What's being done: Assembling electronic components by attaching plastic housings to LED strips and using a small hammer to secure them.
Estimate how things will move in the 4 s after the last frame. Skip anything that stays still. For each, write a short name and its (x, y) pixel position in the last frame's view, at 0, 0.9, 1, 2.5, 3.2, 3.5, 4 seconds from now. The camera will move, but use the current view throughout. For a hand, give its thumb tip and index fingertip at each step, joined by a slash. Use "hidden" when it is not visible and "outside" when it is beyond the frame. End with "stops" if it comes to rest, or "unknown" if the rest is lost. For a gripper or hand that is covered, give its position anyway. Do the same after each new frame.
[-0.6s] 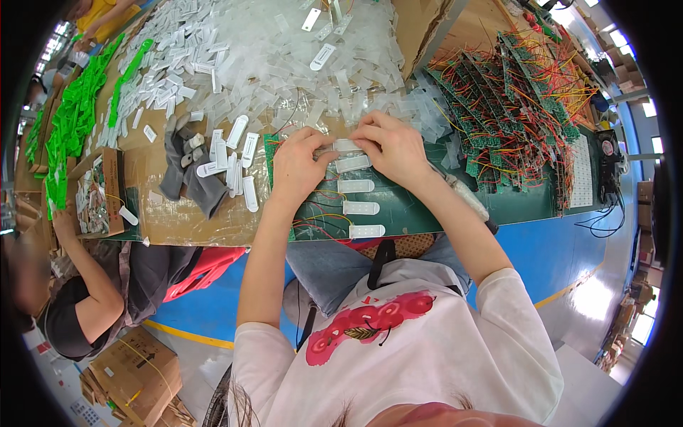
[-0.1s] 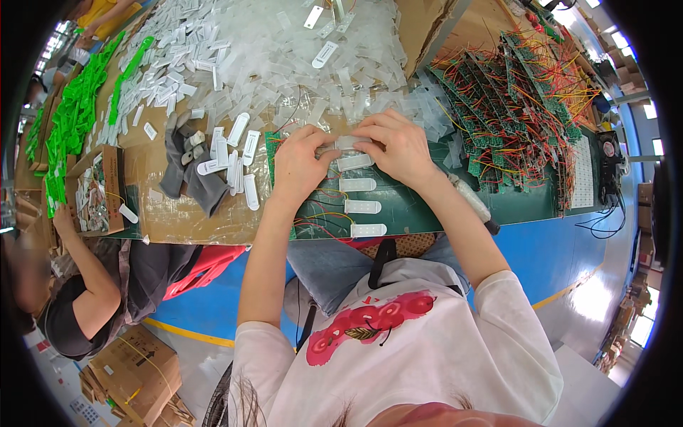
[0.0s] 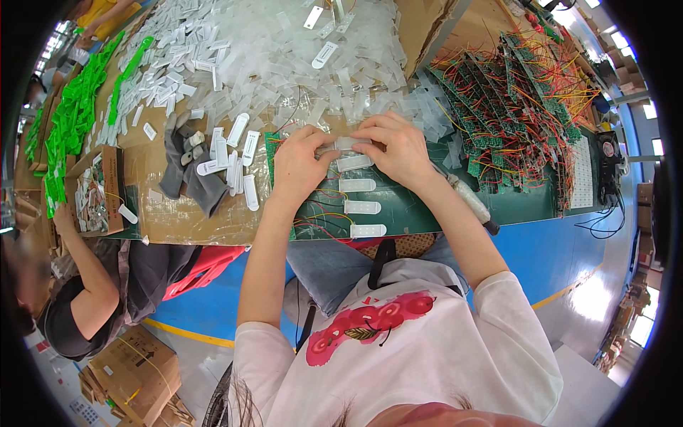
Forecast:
small hammer with wrapped handle: (456, 184) (456, 184) (456, 184) (409, 159) (430, 167) (439, 181) (442, 184)
right hand: (358, 147)/(357, 136) (353, 147)/(353, 140) (352, 148)/(353, 141) (387, 151)/(373, 127) (413, 163)/(414, 148) (409, 172)/(414, 147) (358, 149)/(357, 144)

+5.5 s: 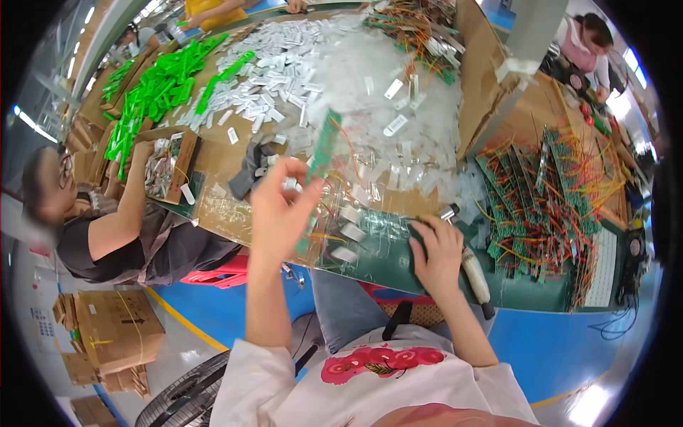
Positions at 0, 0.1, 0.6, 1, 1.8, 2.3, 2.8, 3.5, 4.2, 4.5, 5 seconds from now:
green circuit strip with wired housings: (319, 162) (255, 96) (246, 37) (245, 35) (193, 122) (196, 131) stops
gray work gloves: (252, 169) (252, 169) (252, 169) (252, 169) (252, 169) (251, 170) (192, 127) (285, 264) (312, 310) (292, 323) (301, 319)
small bunch of white plastic housings: (290, 188) (290, 188) (290, 188) (290, 188) (290, 188) (290, 188) (290, 188) (290, 188) (290, 188) (289, 180) (266, 121)
left hand: (312, 191)/(302, 182) (254, 115)/(244, 110) (251, 29)/(239, 35) (256, 30)/(252, 34) (208, 130)/(197, 132) (262, 177)/(238, 162) (185, 138)/(161, 141) (285, 234)/(279, 228) (313, 286)/(303, 282) (296, 310)/(290, 304) (285, 314)/(281, 305)
right hand: (411, 240)/(413, 224) (403, 252)/(405, 231) (400, 263)/(401, 240) (404, 268)/(403, 244) (405, 265)/(404, 244) (399, 259)/(396, 238) (465, 292)/(467, 260) unknown

